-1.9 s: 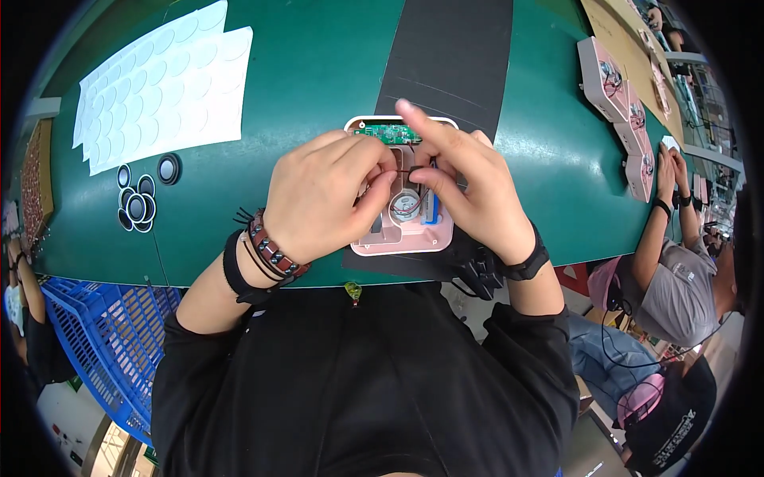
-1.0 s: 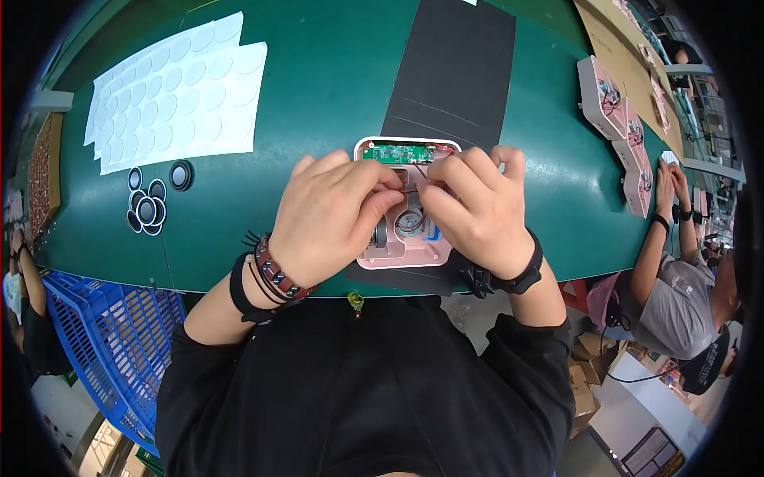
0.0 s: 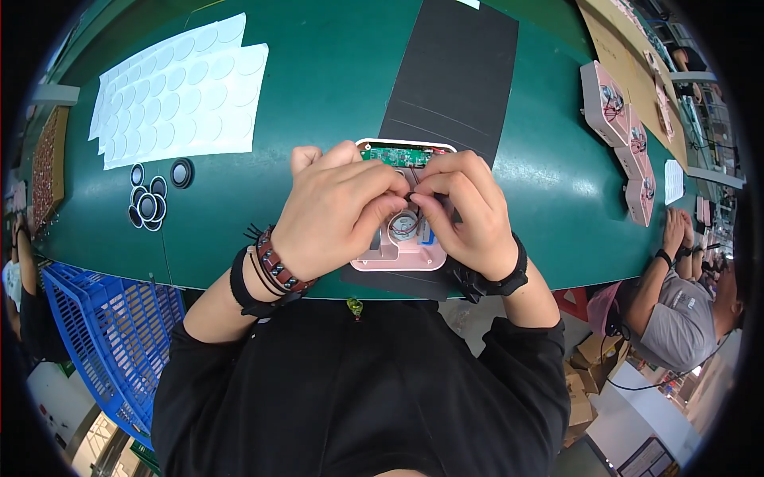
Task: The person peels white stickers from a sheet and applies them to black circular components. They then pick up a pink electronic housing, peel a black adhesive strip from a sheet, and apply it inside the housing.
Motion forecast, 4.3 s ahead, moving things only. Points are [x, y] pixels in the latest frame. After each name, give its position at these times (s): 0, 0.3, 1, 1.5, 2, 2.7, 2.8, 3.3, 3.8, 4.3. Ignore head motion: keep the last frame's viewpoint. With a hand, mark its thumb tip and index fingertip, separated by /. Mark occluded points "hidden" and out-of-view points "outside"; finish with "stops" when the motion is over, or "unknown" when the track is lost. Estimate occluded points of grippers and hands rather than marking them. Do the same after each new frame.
pink electronic housing: [402, 206] [402, 206] [399, 205] [401, 207] [398, 206] [389, 197] [397, 196] [457, 127] [550, 60] [554, 63]
left hand: [399, 203]/[393, 199] [394, 197]/[386, 195] [391, 200]/[386, 194] [388, 200]/[382, 197] [385, 199]/[379, 199] [382, 180]/[378, 181] [388, 178]/[382, 176] [377, 280]/[387, 265] [354, 254]/[374, 219] [457, 79]/[466, 39]
right hand: [418, 196]/[427, 188] [414, 196]/[416, 184] [406, 198]/[416, 188] [410, 205]/[419, 201] [407, 200]/[412, 195] [405, 185]/[406, 175] [413, 176]/[413, 163] [457, 205]/[468, 197] [538, 68]/[543, 53] [537, 66]/[552, 49]

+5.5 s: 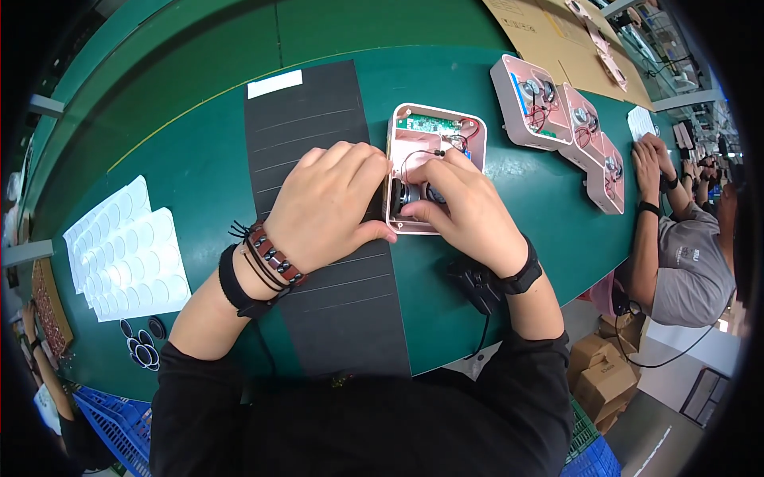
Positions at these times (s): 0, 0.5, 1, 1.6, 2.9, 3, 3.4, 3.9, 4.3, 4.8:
pink electronic housing: [436, 169] [433, 168] [434, 153] [467, 110] stops
black adhesive strip: hidden hidden hidden [311, 98] hidden hidden [241, 215] [94, 246] [101, 246] [107, 216]
left hand: [390, 237]/[384, 168] [375, 228]/[393, 179] [360, 199]/[379, 154] [330, 212]/[312, 149] [245, 378]/[238, 378] [234, 381]/[227, 382] [107, 358]/[101, 350] [140, 303]/[133, 284] [145, 311]/[131, 284] [148, 315]/[135, 279]
right hand: [409, 212]/[416, 183] [405, 204]/[412, 182] [408, 192]/[415, 168] [336, 112]/[315, 97] [237, 361]/[227, 352] [228, 365]/[216, 355] [283, 274]/[233, 233] [140, 250]/[97, 255] [140, 251]/[101, 257] [147, 241]/[104, 222]

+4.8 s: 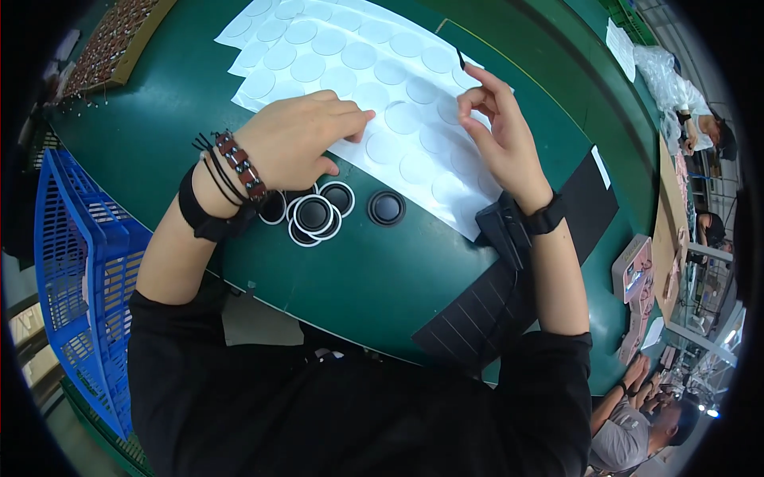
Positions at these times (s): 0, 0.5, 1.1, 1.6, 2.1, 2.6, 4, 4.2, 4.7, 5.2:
pink electronic housing: hidden hidden outside outside outside outside outside outside [517, 266] [520, 301]
black adhesive strip: [461, 60] [377, 44] [527, 174] [558, 234] [576, 279] [561, 311] [580, 154] [576, 145] [690, 266] [530, 285]
left hand: [326, 167]/[368, 124] [350, 168]/[385, 127] [339, 163]/[366, 120] [373, 96]/[374, 70] [366, 123]/[368, 84] [388, 128]/[387, 90] outside outside [496, 325]/[505, 324] [505, 327]/[512, 320]
right hand: [454, 125]/[457, 59] [402, 102]/[380, 52] [501, 251]/[531, 188] [542, 300]/[567, 245] [543, 353]/[574, 289] [522, 368]/[556, 324] [591, 162]/[585, 158] [586, 156]/[580, 151] [663, 312]/[682, 270] [515, 331]/[537, 306]

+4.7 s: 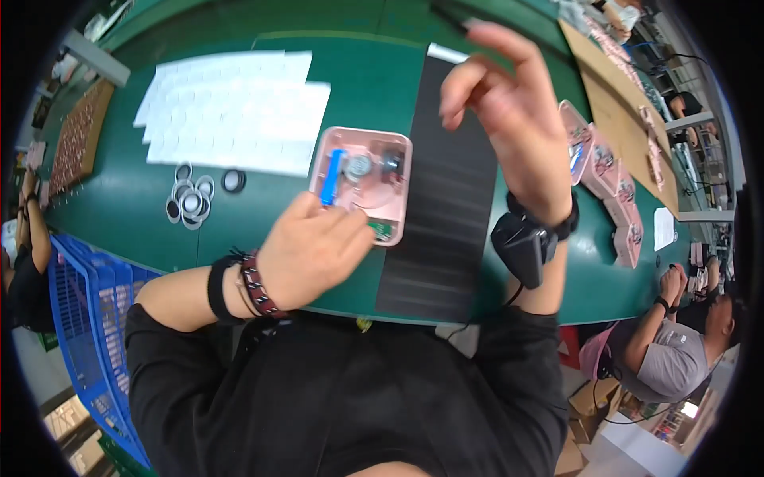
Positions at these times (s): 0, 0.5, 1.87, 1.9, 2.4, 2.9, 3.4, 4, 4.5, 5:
pink electronic housing: [361, 185] [369, 216] stops
black adhesive strip: [450, 17] [367, 194] [390, 225] [390, 225] [380, 228] [376, 230] [377, 235] stops
left hand: [348, 246]/[352, 241] [365, 246]/[360, 234] [361, 237]/[357, 235] [361, 237]/[357, 235] [362, 236]/[356, 234] [359, 236]/[355, 235] [366, 235]/[360, 235] stops
right hand: [490, 103]/[458, 34] [395, 252]/[371, 208] [394, 227]/[389, 208] [394, 225]/[388, 203] [389, 234]/[386, 163] [390, 231]/[376, 176] [391, 244]/[374, 235] [383, 242]/[384, 236] stops

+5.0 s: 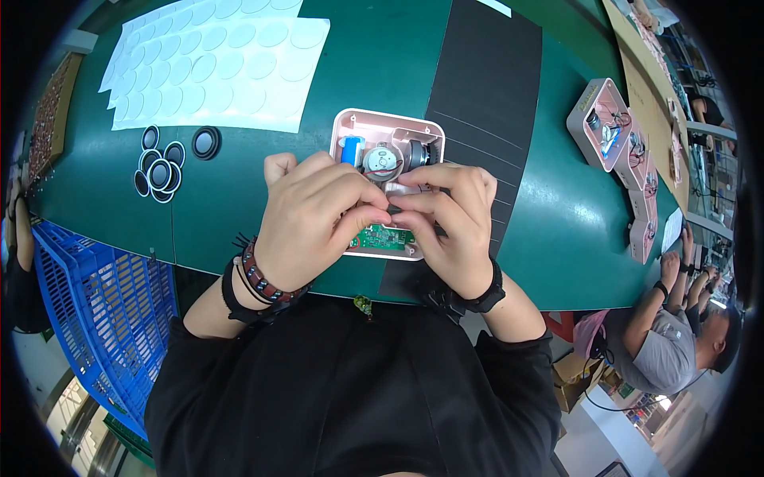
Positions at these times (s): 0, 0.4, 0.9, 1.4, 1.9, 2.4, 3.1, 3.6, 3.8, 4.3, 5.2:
pink electronic housing: [386, 184] [387, 183] [388, 183] [387, 185] [388, 185] [388, 175] [615, 234] stops
black adhesive strip: hidden hidden hidden hidden hidden hidden hidden [495, 36] [496, 34] [484, 18] hidden
left hand: [380, 211]/[370, 210] [381, 208]/[377, 207] [367, 210]/[368, 211] [369, 205]/[366, 208] [370, 202]/[371, 208] [378, 245]/[370, 242] [421, 181]/[443, 134] [432, 119]/[452, 62] [430, 118]/[449, 62] [481, 38]/[471, 24] outside
right hand: [395, 215]/[399, 203] [398, 210]/[406, 204] [392, 213]/[401, 211] [386, 217]/[396, 208] [390, 213]/[401, 207] [381, 249]/[388, 241] [577, 197]/[596, 166] [499, 43]/[491, 32] [500, 39]/[494, 32] [496, 18]/[494, 18] [469, 30]/[468, 23]

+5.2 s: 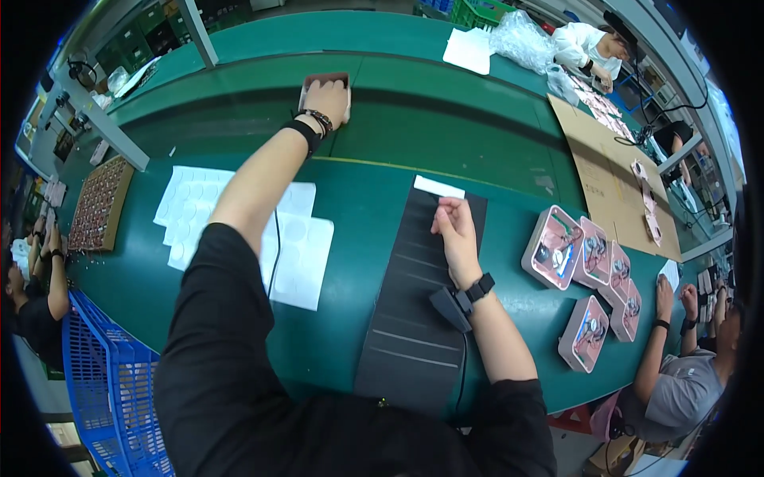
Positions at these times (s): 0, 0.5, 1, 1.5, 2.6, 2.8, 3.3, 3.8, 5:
pink electronic housing: [325, 97] [369, 328] [354, 335] [369, 325] [361, 304] [376, 330] [366, 330] [360, 324] [353, 325]
black adhesive strip: hidden hidden [380, 284] [375, 285] [374, 270] [384, 274] [396, 272] [384, 264] [373, 330]
left hand: [342, 118]/[338, 99] [393, 358]/[394, 330] [359, 431]/[364, 429] outside outside/[544, 467] outside [371, 346]/[371, 330] [361, 337]/[355, 333] unknown
right hand: [437, 208]/[436, 201] [412, 255]/[424, 212] [389, 348]/[377, 302] [379, 350]/[375, 302] [368, 319]/[381, 256] [380, 338]/[387, 287] [383, 342]/[395, 282] [382, 333]/[377, 280] [379, 323]/[383, 323]

